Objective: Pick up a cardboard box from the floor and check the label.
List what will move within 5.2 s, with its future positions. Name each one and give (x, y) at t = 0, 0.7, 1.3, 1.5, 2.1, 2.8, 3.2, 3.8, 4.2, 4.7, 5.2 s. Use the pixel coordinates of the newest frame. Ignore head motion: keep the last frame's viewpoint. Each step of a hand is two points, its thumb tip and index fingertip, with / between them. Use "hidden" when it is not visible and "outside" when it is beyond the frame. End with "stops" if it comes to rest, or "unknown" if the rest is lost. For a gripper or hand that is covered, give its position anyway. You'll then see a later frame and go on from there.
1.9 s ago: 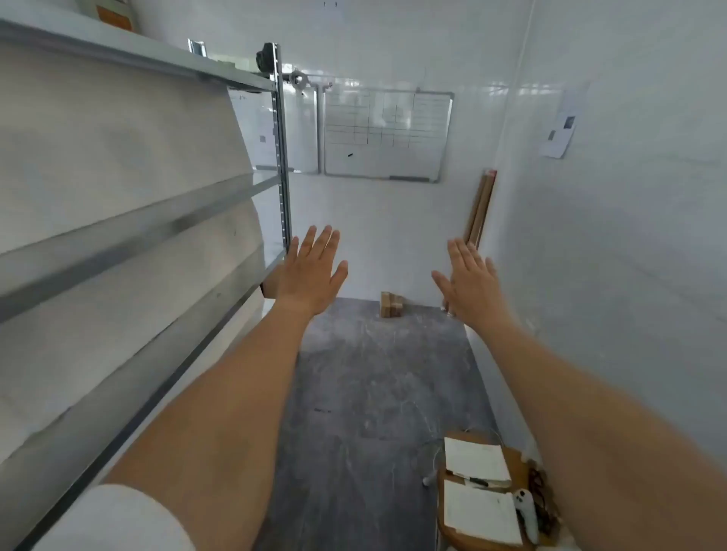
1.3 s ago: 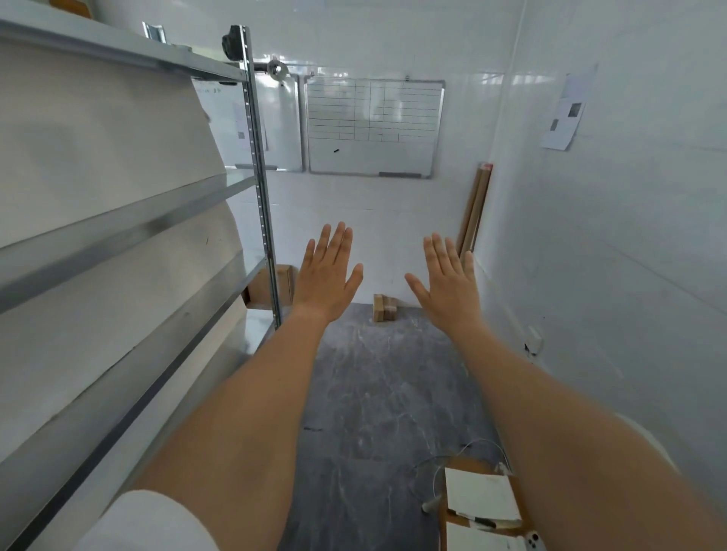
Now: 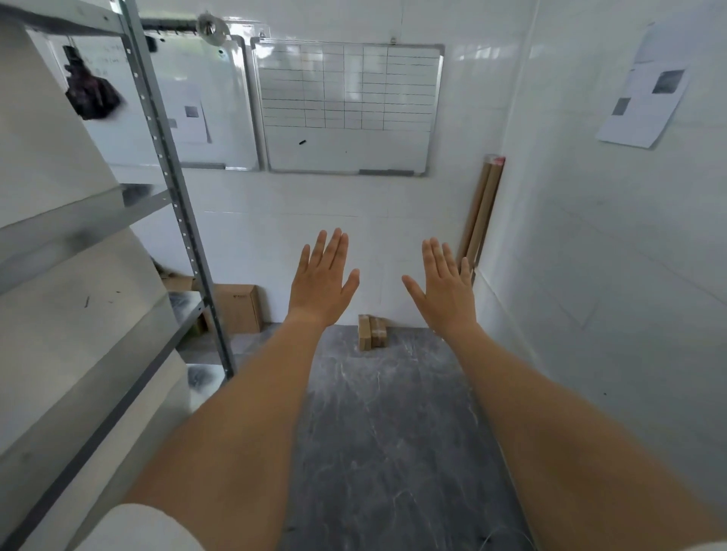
left hand: (354, 269)/(340, 232) (373, 240)/(363, 215) (367, 220)/(360, 202) (369, 214)/(362, 197) (372, 203)/(365, 190) (369, 190)/(363, 181) (373, 203)/(367, 196) (360, 240)/(363, 243) (357, 294)/(359, 295) (360, 324)/(358, 330) (360, 325)/(358, 330)
right hand: (406, 275)/(430, 239) (401, 241)/(417, 219) (392, 223)/(405, 206) (392, 215)/(405, 201) (391, 206)/(400, 193) (387, 194)/(395, 184) (386, 205)/(393, 198) (385, 245)/(386, 253) (374, 298)/(376, 306) (367, 325)/(369, 328) (368, 325)/(368, 330)

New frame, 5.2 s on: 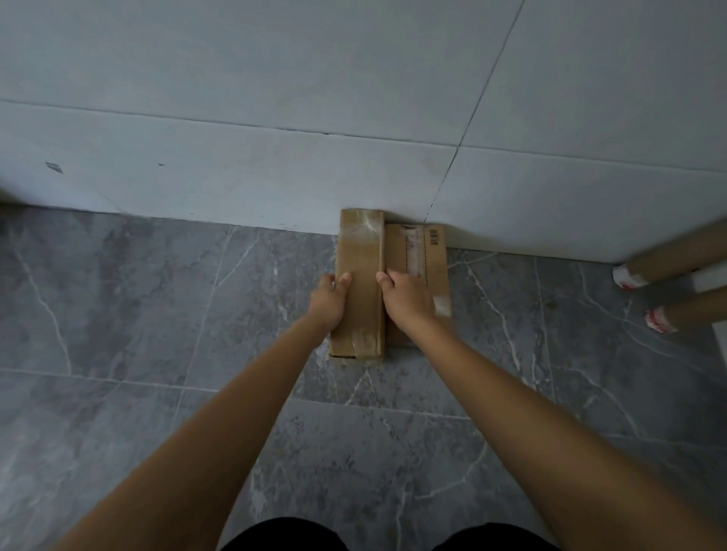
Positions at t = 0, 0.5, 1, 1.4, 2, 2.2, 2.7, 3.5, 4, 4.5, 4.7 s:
left hand: (346, 270)/(338, 278) (340, 263)/(325, 284) unknown
right hand: (382, 270)/(380, 283) (371, 248)/(366, 257) unknown

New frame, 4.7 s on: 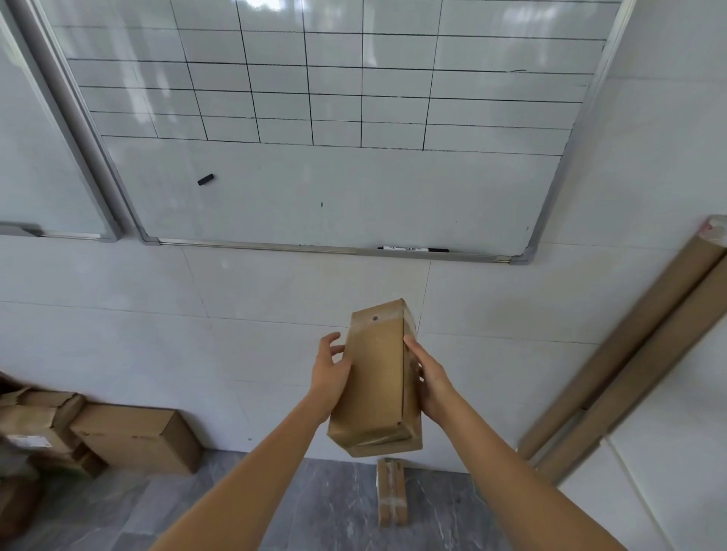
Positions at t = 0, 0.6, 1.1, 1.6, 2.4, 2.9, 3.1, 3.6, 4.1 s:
long cardboard box with green note and shipping label: (378, 378) (376, 382) (386, 377) (395, 369) (390, 380) (386, 382) (387, 384) (398, 375) (395, 374)
left hand: (348, 347)/(342, 333) (382, 344)/(359, 351) (381, 337)/(368, 344) (382, 333)/(383, 336) (362, 345)/(365, 331) (372, 347)/(365, 345) (379, 353)/(361, 349) (382, 345)/(372, 344) (376, 350)/(384, 355)
right hand: (403, 336)/(399, 352) (397, 345)/(401, 348) (411, 337)/(404, 341) (411, 323)/(396, 342) (419, 349)/(407, 355) (414, 362)/(422, 349) (410, 358)/(411, 348) (419, 342)/(422, 335) (418, 336)/(412, 351)

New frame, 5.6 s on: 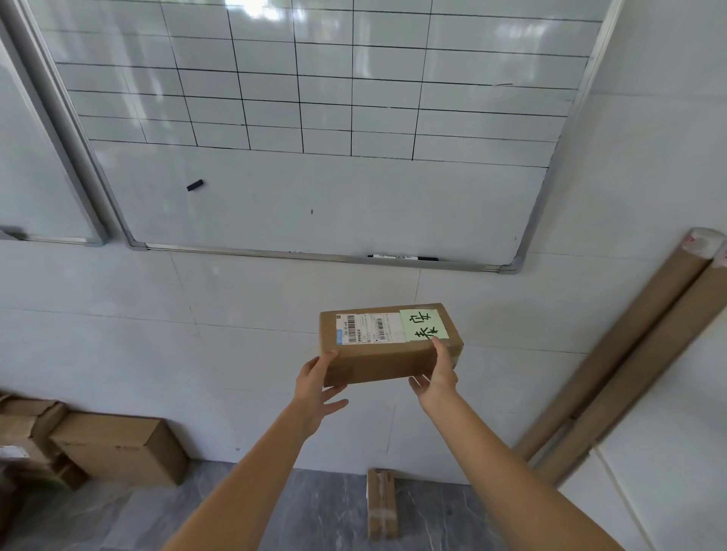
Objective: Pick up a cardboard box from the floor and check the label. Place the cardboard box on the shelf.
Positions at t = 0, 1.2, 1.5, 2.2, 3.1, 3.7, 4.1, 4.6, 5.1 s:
long cardboard box with green note and shipping label: (389, 342) (358, 333) (374, 344) (388, 318) (401, 288) (387, 288) (342, 290) (244, 291) (156, 304)
left hand: (336, 352)/(326, 359) (353, 337)/(350, 345) (354, 343)/(357, 346) (360, 310)/(359, 304) (364, 268)/(368, 273) (352, 270)/(354, 277) (311, 273)/(309, 280) (200, 276)/(203, 286) (101, 299)/(104, 311)
right hand: (427, 338)/(432, 359) (403, 341)/(392, 348) (407, 344)/(388, 351) (418, 311)/(395, 313) (430, 277)/(416, 286) (417, 277)/(406, 286) (368, 276)/(361, 286) (268, 273)/(266, 284) (181, 276)/(174, 291)

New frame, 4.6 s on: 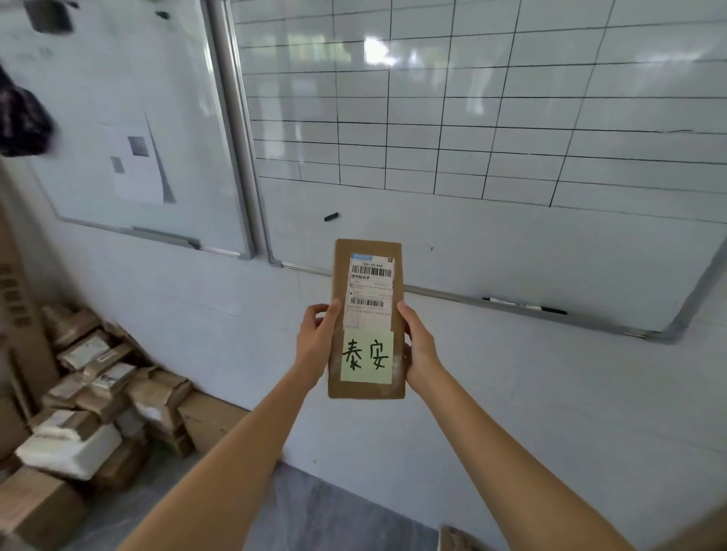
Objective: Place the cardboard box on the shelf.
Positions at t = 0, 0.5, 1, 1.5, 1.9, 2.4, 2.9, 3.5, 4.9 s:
long cardboard box with green note and shipping label: (367, 318) (295, 319) (208, 336) outside outside hidden hidden hidden hidden
left hand: (336, 300)/(334, 308) (260, 309)/(258, 319) (162, 326)/(157, 344) outside outside unknown
right hand: (392, 305)/(385, 314) (319, 297)/(308, 309) (237, 305)/(223, 320) outside outside unknown

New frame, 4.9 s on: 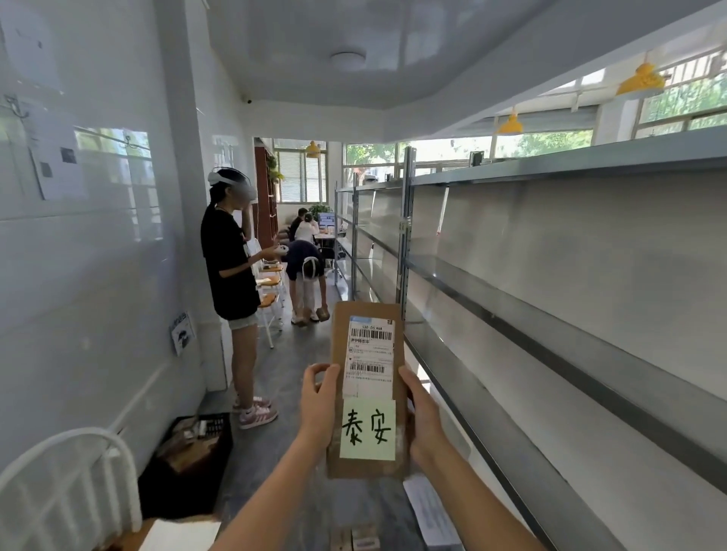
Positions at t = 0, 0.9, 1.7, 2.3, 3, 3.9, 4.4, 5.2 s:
long cardboard box with green note and shipping label: (368, 389) (351, 318) (339, 288) (323, 276) (319, 269) (344, 263) (368, 259) (390, 255)
left hand: (336, 368)/(336, 370) (330, 304)/(328, 306) (322, 276)/(320, 281) (309, 266)/(309, 271) (306, 260)/(307, 264) (334, 255)/(337, 260) (359, 251)/(362, 255) (384, 244)/(390, 250)
right hand: (397, 370)/(381, 377) (368, 307)/(362, 315) (353, 278)/(348, 286) (335, 269)/(331, 275) (328, 261)/(328, 270) (350, 259)/(351, 266) (375, 255)/(375, 261) (394, 250)/(397, 258)

